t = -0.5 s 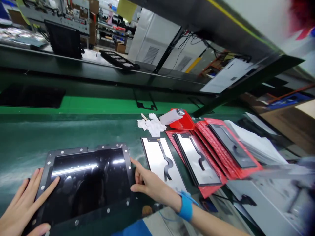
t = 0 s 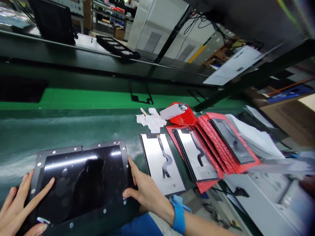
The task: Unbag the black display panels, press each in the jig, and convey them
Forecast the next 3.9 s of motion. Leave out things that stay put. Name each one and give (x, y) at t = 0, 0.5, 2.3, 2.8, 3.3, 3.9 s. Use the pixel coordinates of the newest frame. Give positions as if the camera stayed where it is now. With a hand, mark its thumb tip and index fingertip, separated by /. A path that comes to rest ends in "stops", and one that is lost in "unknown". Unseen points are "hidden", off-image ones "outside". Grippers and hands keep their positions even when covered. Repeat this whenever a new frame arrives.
black display panel: (81, 182) (83, 183) (84, 177) (56, 120) (46, 111) (29, 96)
thin black plastic frame: (141, 92) (141, 92) (141, 92) (114, 86) (135, 63) (92, 168)
right hand: (124, 191)/(128, 156) (127, 181)/(127, 161) (98, 141)/(96, 136) (100, 93)/(101, 88) (125, 81)/(127, 69) (58, 198)/(56, 187)

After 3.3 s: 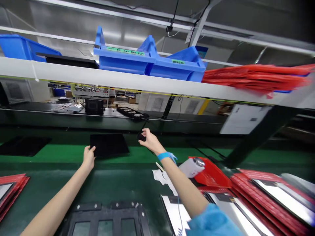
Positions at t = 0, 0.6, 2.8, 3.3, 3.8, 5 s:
black display panel: (80, 161) (71, 148) stops
black display panel: (177, 216) (177, 216) outside outside outside outside
thin black plastic frame: (144, 130) (109, 233) hidden hidden hidden hidden
right hand: (138, 141)/(139, 133) outside unknown

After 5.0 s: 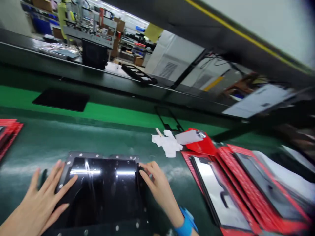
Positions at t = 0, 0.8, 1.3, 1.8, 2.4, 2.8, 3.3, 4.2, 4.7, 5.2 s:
black display panel: (102, 191) (96, 199) (90, 189) (94, 189) (90, 182) (89, 186) (82, 144) (121, 108) (92, 103) (92, 103)
thin black plastic frame: (169, 120) (169, 120) (169, 120) (169, 120) (169, 120) (169, 120) (147, 112) (154, 101) (133, 166) (105, 203)
right hand: (141, 169)/(138, 163) (132, 160)/(136, 156) (140, 217)/(142, 176) (138, 194)/(141, 172) (117, 160)/(105, 156) (113, 164)/(104, 155) (133, 117)/(136, 114) (151, 98)/(150, 99) (124, 191)/(128, 179) (69, 216)/(83, 193)

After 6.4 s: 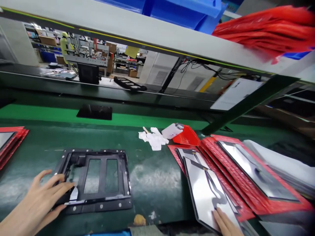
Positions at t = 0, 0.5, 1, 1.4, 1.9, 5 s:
black display panel: hidden hidden (103, 178) (97, 175) (97, 174) (93, 181)
thin black plastic frame: (96, 178) (90, 176) hidden hidden hidden hidden
left hand: (61, 195)/(74, 186) (57, 195)/(72, 186) (59, 182)/(67, 166) (61, 178)/(66, 159) (60, 177)/(67, 159) (60, 197)/(65, 171)

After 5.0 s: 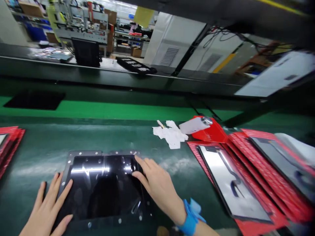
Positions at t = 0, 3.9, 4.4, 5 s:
black display panel: (103, 187) (115, 104) stops
stack of display panels: hidden outside outside (22, 131)
bunch of red bubble-wrap bags: hidden outside outside (24, 136)
left hand: (69, 209)/(70, 183) outside unknown

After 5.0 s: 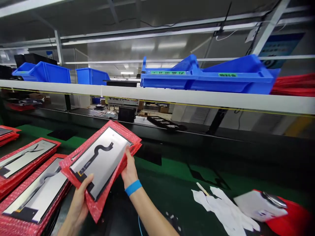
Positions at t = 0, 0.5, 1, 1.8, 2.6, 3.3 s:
stack of display panels: (101, 159) (111, 155) (114, 161) (111, 164) (96, 160) (97, 160)
bunch of red bubble-wrap bags: (101, 163) (113, 147) (116, 150) (113, 151) (98, 147) (100, 142)
left hand: (93, 176)/(91, 169) (98, 157)/(92, 148) (106, 144)/(103, 135) (108, 136)/(108, 137) (99, 144)/(99, 128) (100, 128)/(103, 130)
right hand: (124, 147)/(121, 147) (118, 144)/(124, 142) (121, 154)/(125, 148) (118, 157)/(127, 140) (104, 156)/(113, 141) (105, 155)/(114, 142)

